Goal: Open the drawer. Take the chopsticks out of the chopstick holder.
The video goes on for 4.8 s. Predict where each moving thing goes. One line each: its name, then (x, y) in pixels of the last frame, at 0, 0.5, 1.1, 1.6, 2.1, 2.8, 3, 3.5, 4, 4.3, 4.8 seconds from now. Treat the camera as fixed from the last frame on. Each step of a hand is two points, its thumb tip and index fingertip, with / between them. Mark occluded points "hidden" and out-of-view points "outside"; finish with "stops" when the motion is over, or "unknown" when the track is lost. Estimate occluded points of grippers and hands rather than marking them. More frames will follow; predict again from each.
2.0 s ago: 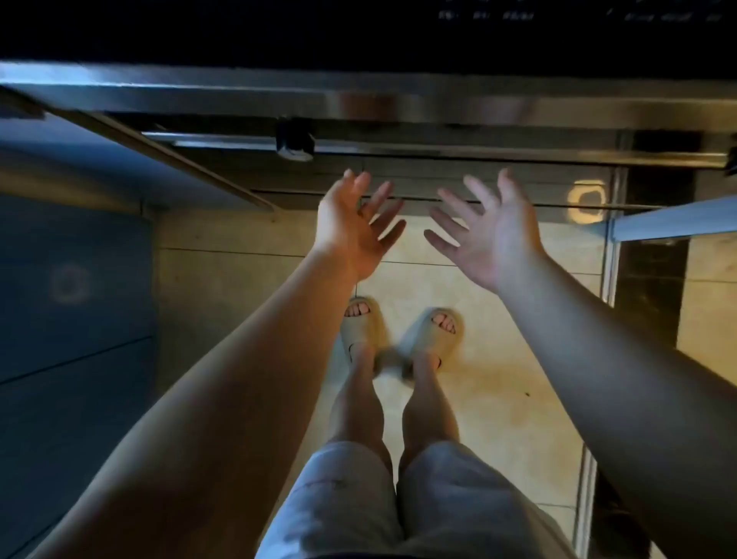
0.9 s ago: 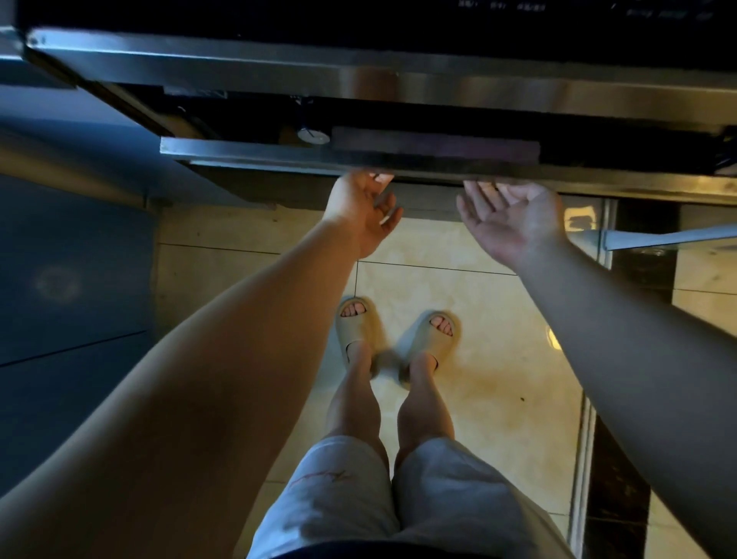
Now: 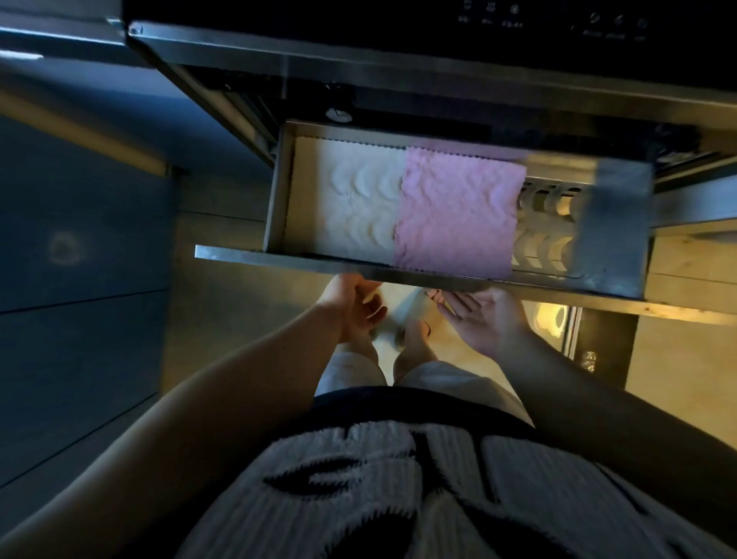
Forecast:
steel drawer lined with cloths: (458, 219) (452, 233) stops
left hand: (374, 293)/(375, 288) (361, 292)/(368, 299) (238, 433)/(198, 410) outside outside outside outside outside outside outside outside
right hand: (468, 298)/(454, 282) (454, 291)/(442, 299) (309, 394)/(266, 354) outside outside outside outside outside outside outside outside

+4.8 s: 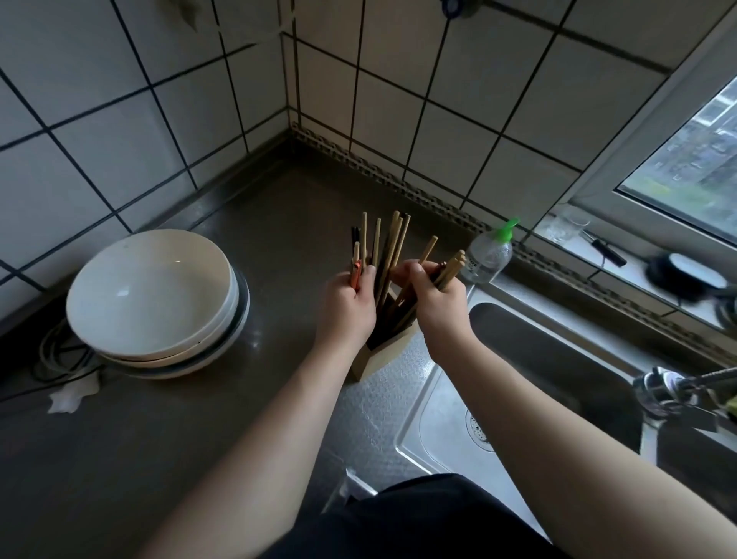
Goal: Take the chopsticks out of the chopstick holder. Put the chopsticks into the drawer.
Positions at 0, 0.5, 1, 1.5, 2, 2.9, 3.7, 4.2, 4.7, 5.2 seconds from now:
bunch of red, black and wooden chopsticks: (358, 279) (354, 268) (352, 242) (354, 221) (692, 498) hidden hidden hidden outside outside
bunch of wooden and teal chopsticks: (426, 294) (454, 281) (491, 272) (565, 262) outside hidden hidden hidden outside outside
left hand: (369, 266)/(378, 281) (367, 254)/(369, 235) (368, 231)/(368, 202) (382, 190)/(395, 169) outside unknown
right hand: (415, 265)/(402, 268) (458, 248)/(449, 233) (505, 242)/(506, 218) (599, 222)/(606, 185) outside unknown

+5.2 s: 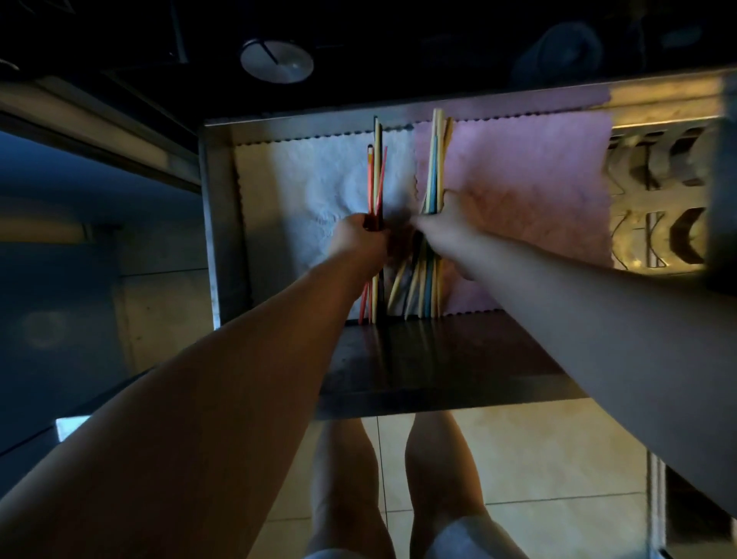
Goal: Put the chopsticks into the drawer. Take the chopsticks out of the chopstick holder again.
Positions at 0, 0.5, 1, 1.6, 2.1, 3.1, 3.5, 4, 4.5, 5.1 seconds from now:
bunch of red, black and wooden chopsticks: (374, 225) (390, 226) (388, 233) stops
bunch of wooden and teal chopsticks: (430, 219) (440, 219) (451, 229) stops
left hand: (393, 235)/(390, 229) (391, 235)/(376, 220) (422, 276)/(358, 231) unknown
right hand: (407, 217)/(421, 205) (440, 203)/(453, 198) (511, 227)/(519, 182) unknown

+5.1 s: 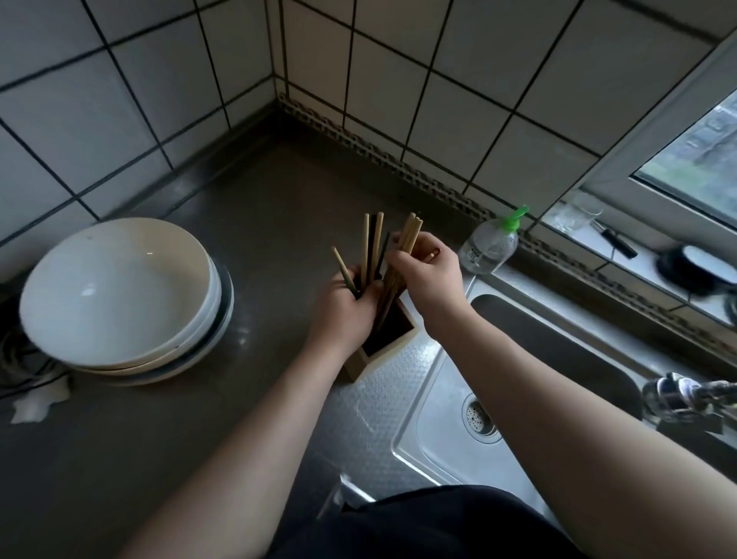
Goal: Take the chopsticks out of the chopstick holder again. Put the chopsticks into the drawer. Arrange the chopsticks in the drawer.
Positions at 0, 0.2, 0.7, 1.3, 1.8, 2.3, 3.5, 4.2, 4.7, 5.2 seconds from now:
bunch of wooden and dark green chopsticks: (362, 282) (357, 285) (353, 275) (378, 256) outside hidden hidden outside outside outside
bunch of wooden and black chopsticks: (397, 271) (411, 281) (428, 298) (614, 287) outside hidden hidden hidden outside outside
left hand: (381, 280)/(388, 275) (376, 275)/(375, 280) (366, 259)/(383, 269) (395, 244)/(418, 233) outside unknown
right hand: (393, 254)/(392, 242) (401, 257)/(397, 255) (435, 258)/(414, 265) (677, 236)/(629, 229) outside unknown

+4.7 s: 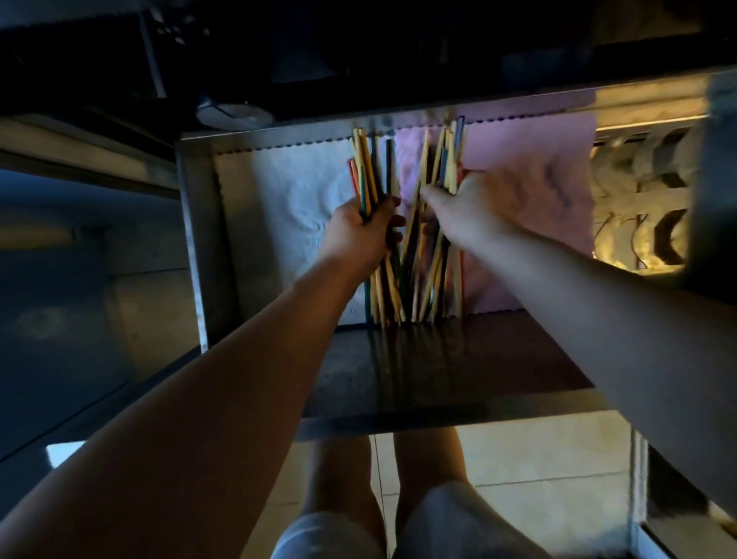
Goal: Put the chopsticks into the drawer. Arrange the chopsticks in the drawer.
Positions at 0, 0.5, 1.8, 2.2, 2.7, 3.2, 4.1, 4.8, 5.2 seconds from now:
bunch of wooden and dark green chopsticks: (375, 225) (377, 229) (333, 231) (333, 239) (335, 235) (364, 239) (371, 235) (329, 237) (327, 239)
bunch of wooden and black chopsticks: (440, 225) (432, 224) (452, 218) (472, 216) (498, 201) (456, 214) (439, 224) (407, 222) (407, 217)
left hand: (388, 199)/(393, 209) (361, 234)/(348, 229) (335, 232)/(334, 234) (341, 239)/(348, 242) (344, 235)/(348, 240) (389, 241)/(380, 242) (389, 249)/(374, 253) (334, 241)/(347, 251) (334, 244)/(346, 253)
right hand: (422, 181)/(440, 200) (454, 215)/(456, 209) (441, 215)/(446, 229) (457, 207)/(451, 227) (497, 191)/(499, 199) (441, 211)/(442, 226) (424, 222)/(420, 231) (381, 223)/(394, 225) (384, 216)/(399, 222)

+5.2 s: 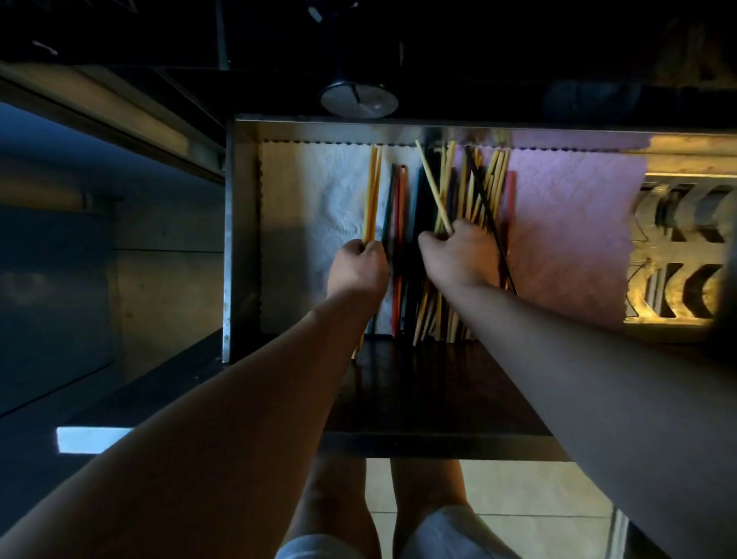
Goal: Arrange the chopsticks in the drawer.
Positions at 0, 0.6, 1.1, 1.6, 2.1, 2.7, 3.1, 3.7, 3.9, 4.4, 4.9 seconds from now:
bunch of wooden and dark green chopsticks: (367, 244) (427, 246) (419, 242) (395, 247) (393, 250) (442, 246) (445, 245) (412, 243) (405, 247) stops
bunch of wooden and black chopsticks: (449, 233) (509, 243) (500, 245) (476, 245) (471, 240) (528, 240) (535, 247) (492, 247) (488, 246) (480, 243) (491, 242)
left hand: (374, 250)/(383, 261) (449, 257)/(428, 256) (424, 251)/(424, 266) (407, 254)/(408, 264) (404, 259)/(404, 266) (447, 255)/(436, 254) (453, 251)/(447, 264) (423, 253)/(419, 266) (415, 259)/(413, 268) (414, 261)/(412, 270) (424, 257)/(421, 266)
right hand: (427, 229)/(439, 237) (491, 238)/(495, 247) (482, 238)/(484, 245) (454, 241)/(465, 245) (447, 235)/(461, 242) (503, 237)/(516, 257) (506, 240)/(517, 255) (470, 245)/(475, 254) (469, 244)/(477, 245) (457, 240)/(474, 247) (480, 230)/(477, 241)

